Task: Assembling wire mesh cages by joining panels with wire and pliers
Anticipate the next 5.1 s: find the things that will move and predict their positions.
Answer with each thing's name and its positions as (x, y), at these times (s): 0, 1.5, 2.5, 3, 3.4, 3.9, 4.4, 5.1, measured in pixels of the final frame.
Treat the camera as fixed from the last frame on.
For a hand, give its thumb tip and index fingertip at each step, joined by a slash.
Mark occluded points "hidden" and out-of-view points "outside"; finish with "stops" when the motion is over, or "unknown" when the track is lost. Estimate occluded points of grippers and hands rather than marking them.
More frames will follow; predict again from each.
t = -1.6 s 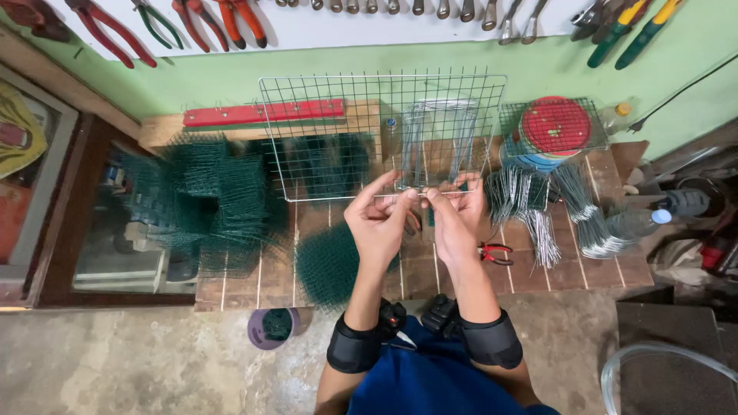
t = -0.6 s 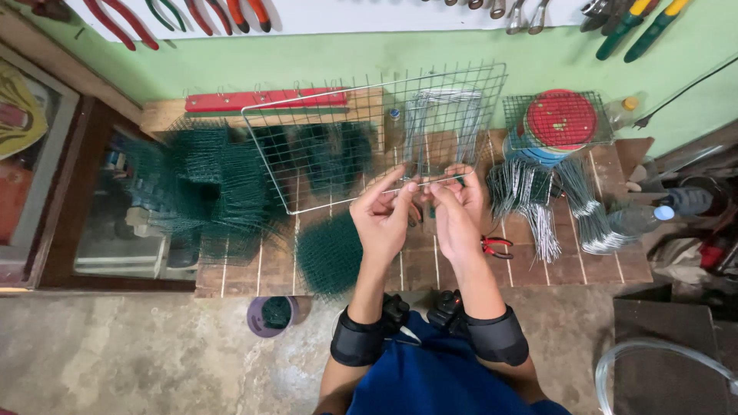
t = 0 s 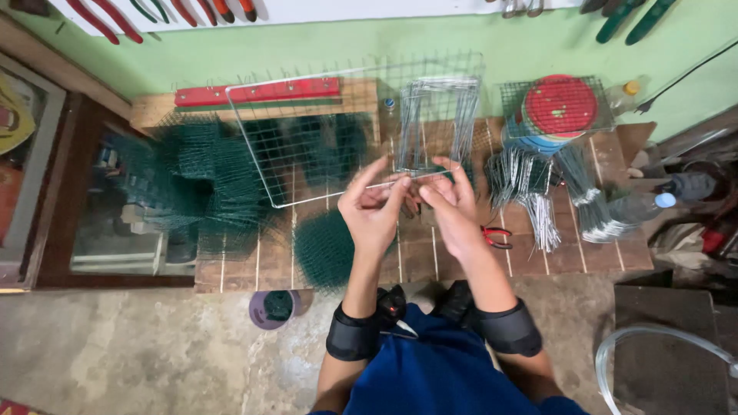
wire mesh panel with silver rectangular frame: (357, 129) (323, 131) (344, 132) (353, 152) (374, 146) (388, 162) (386, 141) (392, 136)
red-handled needle-nose pliers: (492, 236) (462, 240) (424, 206) (425, 210) (431, 213) (469, 207) (488, 216) (472, 205)
left hand: (405, 184)/(387, 159) (383, 180)/(366, 162) (405, 188)/(384, 164) (409, 193)/(395, 176) (416, 189)/(401, 162) (417, 194)/(401, 159) stops
right hand: (424, 190)/(433, 160) (468, 218)/(451, 225) (428, 201)/(423, 191) (433, 198)/(419, 221) (438, 199)/(426, 219) (440, 209)/(453, 190) (467, 237)/(461, 190) (445, 211)/(448, 189)

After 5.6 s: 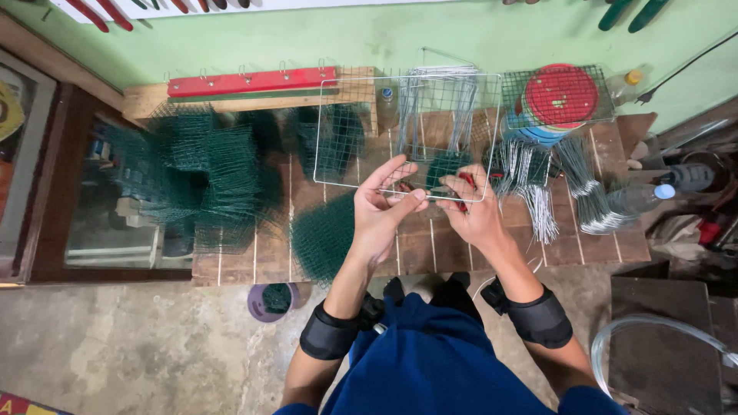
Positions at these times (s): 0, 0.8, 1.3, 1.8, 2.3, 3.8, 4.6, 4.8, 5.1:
wire mesh panel with silver rectangular frame: (406, 133) (400, 132) (371, 133) (356, 142) (354, 122) (488, 72) (493, 73) (498, 72) (500, 66)
red-handled needle-nose pliers: (465, 190) (461, 189) (443, 200) (433, 202) (434, 205) (558, 160) (586, 149) (591, 148) (564, 157)
left hand: (419, 195)/(404, 156) (417, 196)/(401, 160) (411, 196)/(388, 169) (408, 197)/(386, 178) (404, 187)/(376, 159) (451, 153)/(440, 127) (470, 151)/(460, 126) (477, 151)/(465, 125) (477, 148)/(460, 122)
right hand: (435, 202)/(445, 180) (437, 200)/(446, 182) (427, 196)/(436, 183) (424, 199)/(424, 199) (417, 206)/(424, 192) (558, 141)/(548, 128) (582, 134)/(571, 110) (586, 133)/(577, 108) (536, 167)/(543, 120)

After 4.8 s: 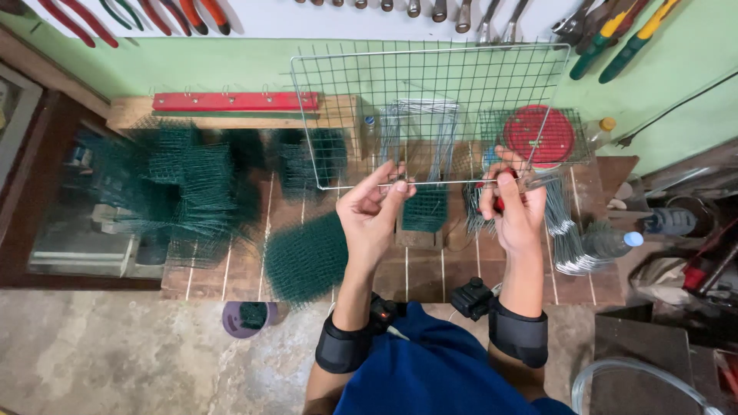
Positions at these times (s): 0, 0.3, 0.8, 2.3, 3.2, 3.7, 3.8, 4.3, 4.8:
wire mesh panel with silver rectangular frame: (422, 115) (422, 110) (431, 119) (433, 117) (449, 126) (491, 153) (497, 157) (495, 152) (481, 137)
red-handled needle-nose pliers: (511, 189) (486, 196) (456, 201) (429, 209) (445, 207) (459, 197) (460, 194) (462, 190) (461, 201)
left hand: (401, 186)/(392, 162) (402, 183)/(389, 158) (411, 185)/(403, 167) (412, 186)/(403, 168) (419, 192)/(411, 168) (427, 202)/(426, 173) (429, 203)/(429, 174) (427, 200)/(427, 172) (427, 198)/(422, 170)
right hand: (504, 175)/(500, 151) (459, 204)/(470, 160) (431, 187)/(430, 186) (437, 201)/(424, 213) (442, 206)/(441, 195) (455, 211)/(450, 190) (453, 210)/(452, 192) (451, 207)/(454, 186) (448, 205)/(453, 188)

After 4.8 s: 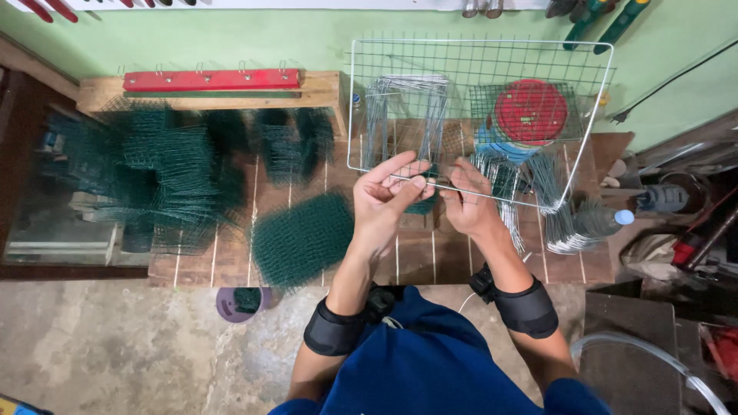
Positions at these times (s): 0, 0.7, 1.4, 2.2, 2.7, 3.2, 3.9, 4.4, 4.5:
wire mesh panel with silver rectangular frame: (475, 118) (460, 109) (467, 120) (456, 114) (427, 110) (412, 115) (363, 95) (372, 100) (373, 100)
red-handled needle-nose pliers: (454, 184) (444, 198) (446, 199) (442, 199) (461, 216) (463, 193) (423, 180) (428, 187) (430, 186)
left hand: (419, 182)/(413, 153) (420, 182)/(413, 159) (422, 183)/(415, 162) (420, 183)/(413, 162) (402, 177)/(391, 154) (385, 182)/(369, 156) (300, 185)/(294, 158) (311, 193)/(301, 154) (316, 195)/(303, 156)
right hand: (441, 190)/(446, 172) (439, 194)/(437, 191) (443, 197)/(445, 195) (437, 196)/(426, 195) (437, 206)/(446, 207) (452, 178)/(443, 178) (420, 158)/(414, 162) (429, 165)/(420, 170) (429, 164)/(421, 170)

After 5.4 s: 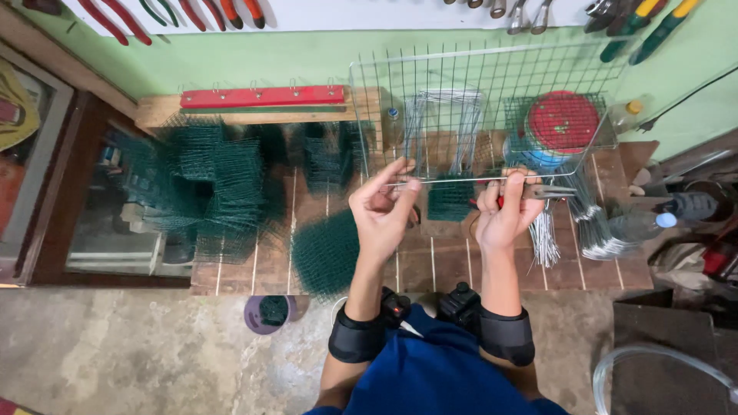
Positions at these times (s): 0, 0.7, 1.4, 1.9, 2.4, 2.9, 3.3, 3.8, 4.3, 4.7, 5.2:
wire mesh panel with silver rectangular frame: (482, 113) (470, 117) (469, 105) (471, 107) (475, 111) (483, 115) (499, 115) (509, 118) (504, 109) (510, 129) (494, 118)
red-handled needle-nose pliers: (521, 196) (516, 201) (437, 211) (434, 210) (433, 208) (431, 208) (457, 195) (460, 190) (456, 206) (448, 210) (453, 216)
left hand: (413, 186)/(403, 158) (403, 190)/(390, 163) (410, 195)/(401, 166) (413, 193)/(405, 168) (416, 194)/(411, 173) (409, 190)/(406, 170) (417, 198)/(412, 167) (421, 201)/(418, 168) (422, 199)/(416, 171) (425, 203)/(423, 188) (423, 200)/(414, 172)
right hand: (519, 177)/(519, 176) (508, 183)/(503, 179) (437, 212)/(429, 222) (431, 205)/(429, 215) (434, 202)/(417, 208) (430, 200)/(429, 221) (438, 199)/(446, 185) (438, 204)/(450, 185) (438, 204)/(445, 197) (441, 208)/(436, 209) (437, 207)/(437, 196)

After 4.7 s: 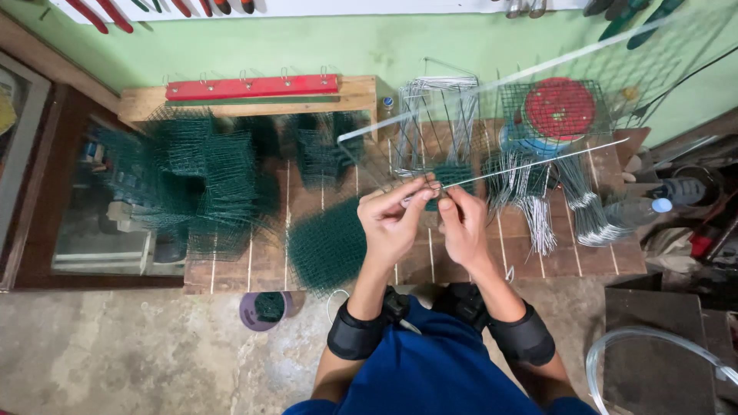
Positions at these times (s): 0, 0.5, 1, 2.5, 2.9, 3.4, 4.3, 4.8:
wire mesh panel with silver rectangular frame: (513, 115) (496, 104) (510, 125) (456, 195) (432, 176) (384, 125) (398, 125) (391, 123)
red-handled needle-nose pliers: (450, 201) (455, 206) (475, 185) (504, 172) (494, 161) (508, 159) (495, 181) (492, 184)
left hand: (426, 194)/(424, 178) (424, 191)/(415, 161) (423, 189)/(417, 154) (392, 198)/(385, 156) (375, 178)/(390, 159) (358, 169)/(348, 154) (405, 185)/(386, 152) (405, 186)/(384, 150)
right hand: (443, 199)/(437, 199) (439, 198)/(438, 186) (446, 198)/(448, 170) (481, 164)/(479, 172) (474, 156)/(497, 176) (486, 144)/(497, 128) (479, 174)/(486, 180) (473, 175)/(479, 180)

